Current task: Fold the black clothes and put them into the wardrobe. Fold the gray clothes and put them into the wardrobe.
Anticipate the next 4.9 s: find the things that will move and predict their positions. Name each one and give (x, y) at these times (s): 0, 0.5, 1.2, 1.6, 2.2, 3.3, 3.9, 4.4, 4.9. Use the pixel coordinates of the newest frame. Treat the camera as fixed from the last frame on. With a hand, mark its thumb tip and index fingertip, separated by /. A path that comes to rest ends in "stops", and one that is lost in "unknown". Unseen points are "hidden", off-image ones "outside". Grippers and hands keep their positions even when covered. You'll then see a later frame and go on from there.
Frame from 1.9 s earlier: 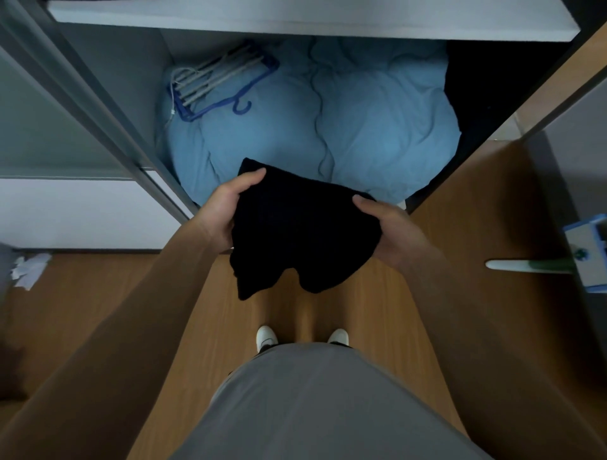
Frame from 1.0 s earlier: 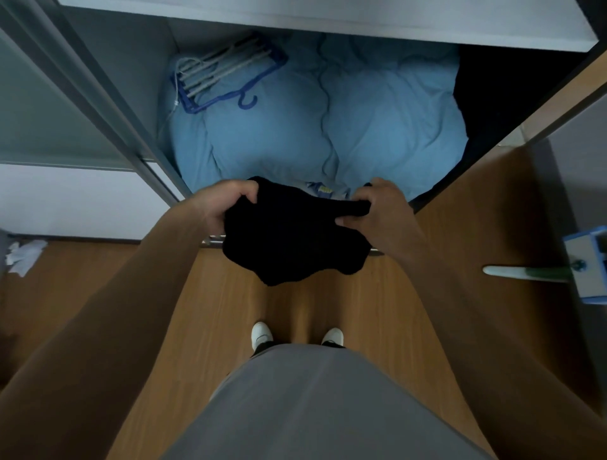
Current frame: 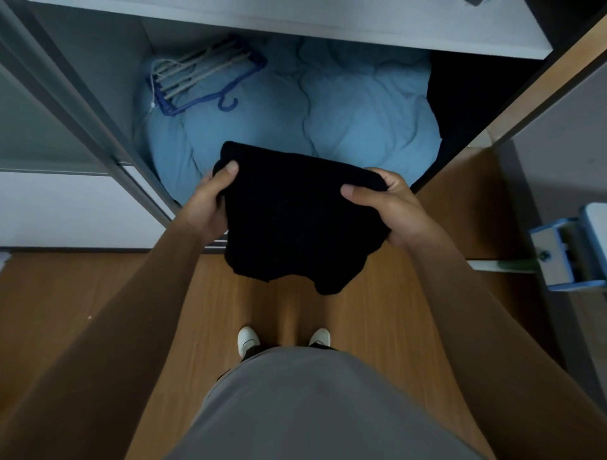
black garment: (302, 216) (332, 214) (304, 248) (267, 238) outside outside outside outside outside
left hand: (243, 167)/(256, 165) (279, 176)/(283, 176) (266, 242)/(266, 235) (229, 226)/(232, 226) outside outside outside outside outside
right hand: (341, 193)/(346, 190) (422, 151)/(376, 159) (338, 210)/(338, 206) (314, 211)/(305, 222) outside outside outside outside outside

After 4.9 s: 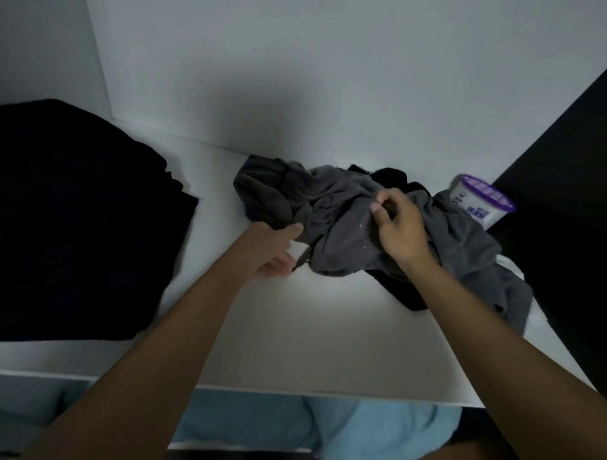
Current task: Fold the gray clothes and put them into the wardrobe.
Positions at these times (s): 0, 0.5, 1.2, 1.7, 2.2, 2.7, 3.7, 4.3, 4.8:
gray sweatpants: (365, 223) (401, 284) outside outside hidden hidden hidden hidden hidden
left hand: (302, 226)/(291, 249) (375, 248)/(359, 259) outside outside outside unknown
right hand: (374, 206)/(375, 208) (351, 421)/(347, 417) outside/(454, 452) outside outside outside outside outside outside

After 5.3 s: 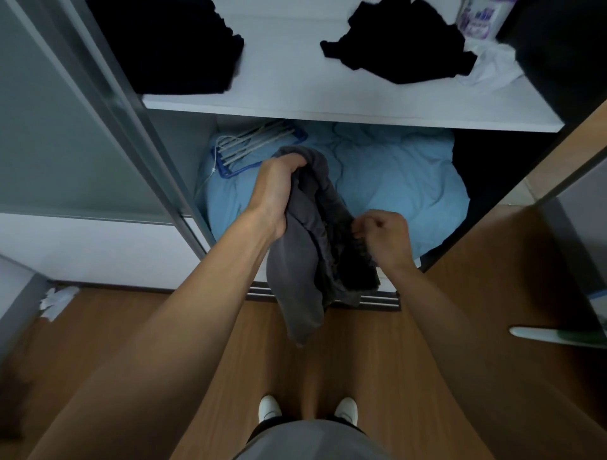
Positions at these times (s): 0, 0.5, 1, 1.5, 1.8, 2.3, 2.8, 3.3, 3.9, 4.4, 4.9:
gray sweatpants: (313, 242) (313, 253) (310, 265) (320, 270) (331, 268) (311, 242) (296, 235) (303, 243) (305, 232) (329, 235) (361, 240)
left hand: (304, 169)/(318, 171) (294, 175)/(308, 176) (263, 191)/(280, 189) (318, 240)/(316, 209) (313, 206)/(315, 213) (296, 191)/(307, 179) (244, 175)/(261, 180) (262, 180)/(264, 168) (265, 175)/(267, 162) (313, 179)/(312, 162) (337, 162)/(342, 156)
right hand: (366, 224)/(349, 227) (352, 282)/(343, 273) (340, 267)/(341, 258) (342, 218)/(345, 221) (348, 222)/(355, 215) (331, 222)/(343, 210) (346, 200)/(340, 200) (292, 258)/(346, 177) (348, 209)/(352, 193) (368, 188)/(381, 166) (413, 189)/(401, 185)

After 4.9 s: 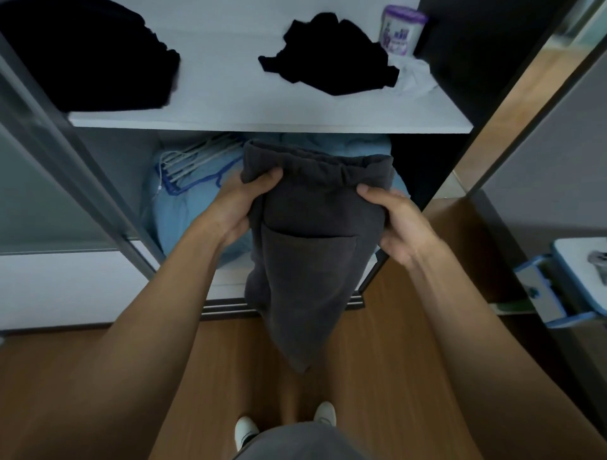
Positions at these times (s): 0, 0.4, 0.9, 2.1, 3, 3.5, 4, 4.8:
gray sweatpants: (313, 242) (313, 234) (315, 252) (309, 275) (301, 296) (284, 291) (297, 285) (274, 302)
left hand: (282, 170)/(287, 164) (287, 153)/(298, 157) (282, 204)/(293, 213) (273, 230)/(288, 235) (268, 257)/(278, 266) (235, 234)/(247, 247) (238, 229)/(251, 235) (239, 252)/(240, 254)
right hand: (354, 190)/(343, 187) (353, 194)/(336, 194) (371, 168)/(337, 176) (374, 216)/(342, 224) (353, 226)/(322, 235) (331, 252)/(316, 257) (351, 254)/(328, 253) (311, 274)/(308, 269)

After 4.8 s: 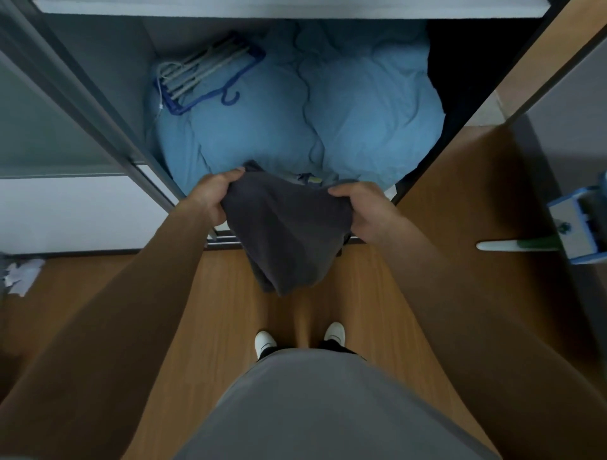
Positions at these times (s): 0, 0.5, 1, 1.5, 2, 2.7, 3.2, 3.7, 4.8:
gray sweatpants: (286, 226) (291, 228) (294, 220) (297, 222) (295, 176) (299, 175) (324, 192) (285, 201) outside
left hand: (248, 172)/(249, 175) (238, 172)/(236, 160) (261, 176)/(267, 169) (245, 192)/(250, 168) (222, 135)/(233, 126) (210, 72)/(240, 74) (284, 208)/(282, 188) (246, 193)/(259, 179) outside
right hand: (328, 195)/(324, 192) (337, 193)/(326, 179) (337, 187)/(342, 175) (346, 196)/(342, 196) (349, 124)/(353, 116) (358, 118)/(329, 124) (375, 116)/(341, 126) (334, 180)/(326, 193) outside

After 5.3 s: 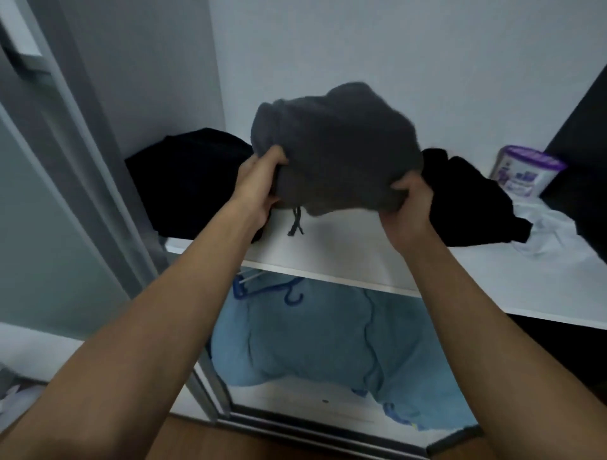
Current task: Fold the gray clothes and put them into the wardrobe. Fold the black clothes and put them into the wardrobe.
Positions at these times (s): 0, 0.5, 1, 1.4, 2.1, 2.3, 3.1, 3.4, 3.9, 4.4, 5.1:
gray sweatpants: (337, 150) (333, 198) (322, 215) (314, 212) stops
black long-sleeved garment: (467, 201) (467, 201) (467, 201) (467, 201) (445, 196) (467, 205) (501, 387) outside outside outside outside
left hand: (289, 164)/(289, 161) (291, 176)/(279, 168) (302, 191)/(300, 188) (393, 187)/(395, 182) (439, 236)/(427, 244) (475, 220)/(475, 247) outside/(447, 426) (439, 459)/(441, 425) outside outside outside
right hand: (386, 185)/(382, 182) (368, 176)/(369, 182) (348, 206)/(357, 197) (423, 219)/(445, 207) (467, 240)/(466, 244) (499, 268)/(498, 267) (525, 381)/(498, 356) outside/(501, 451) outside outside outside

